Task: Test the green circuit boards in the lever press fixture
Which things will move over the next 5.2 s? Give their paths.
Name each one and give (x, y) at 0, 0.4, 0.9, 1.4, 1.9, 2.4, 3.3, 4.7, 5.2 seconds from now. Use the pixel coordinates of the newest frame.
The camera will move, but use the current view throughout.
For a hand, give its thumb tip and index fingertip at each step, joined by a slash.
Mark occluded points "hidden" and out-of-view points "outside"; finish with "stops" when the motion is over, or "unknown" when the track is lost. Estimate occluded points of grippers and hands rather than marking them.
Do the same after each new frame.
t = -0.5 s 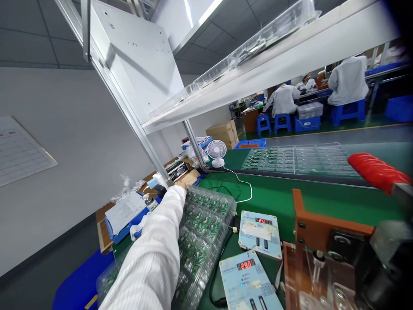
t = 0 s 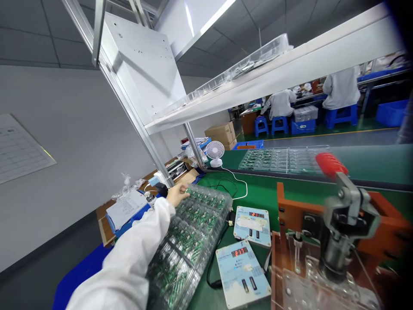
green circuit board: hidden outside outside outside outside (286, 307) (311, 305) (310, 309) (310, 309)
left hand: (195, 188)/(190, 189) outside outside outside outside outside/(280, 287) (304, 297)/(305, 285) outside outside

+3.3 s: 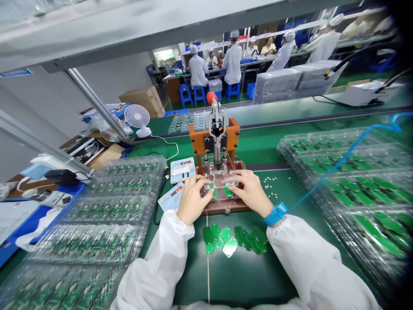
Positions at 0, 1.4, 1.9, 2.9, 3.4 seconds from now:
red-handled press lever: (212, 98) (209, 96) (213, 150) (219, 154) (220, 158)
left hand: (210, 190)/(211, 184) (235, 232)/(242, 223) (236, 230)/(241, 226) (189, 191)/(191, 180) (187, 207)/(189, 176)
right hand: (227, 184)/(224, 182) (208, 62)/(202, 88) (220, 158)/(194, 137) (232, 176)/(219, 165) (231, 176)/(221, 165)

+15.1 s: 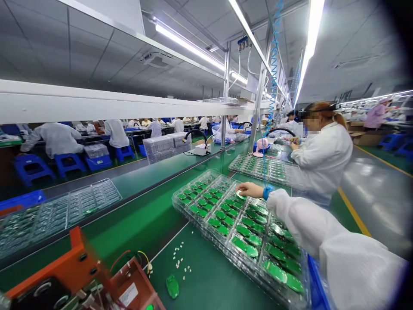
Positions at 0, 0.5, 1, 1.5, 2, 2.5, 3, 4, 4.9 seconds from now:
right hand: (235, 192)/(237, 192) (228, 183)/(235, 185) outside outside outside outside outside (111, 260)/(101, 257) unknown

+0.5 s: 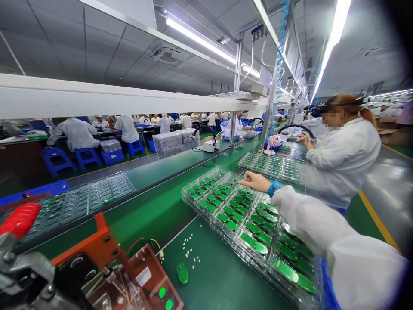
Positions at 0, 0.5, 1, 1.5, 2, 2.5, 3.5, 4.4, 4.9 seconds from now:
red-handled press lever: (19, 220) (19, 220) (19, 220) (19, 220) (19, 220) (19, 220) (19, 220) hidden outside
right hand: (237, 179)/(244, 182) outside outside outside outside outside (129, 244)/(120, 241) unknown

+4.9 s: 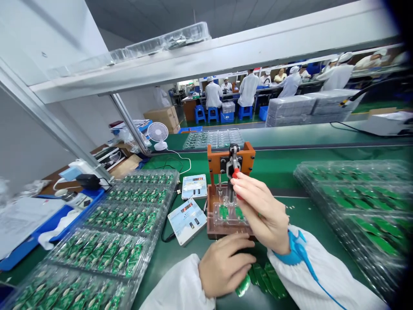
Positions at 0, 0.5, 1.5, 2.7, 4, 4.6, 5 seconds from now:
left hand: (250, 265)/(259, 263) (213, 305)/(210, 304) unknown

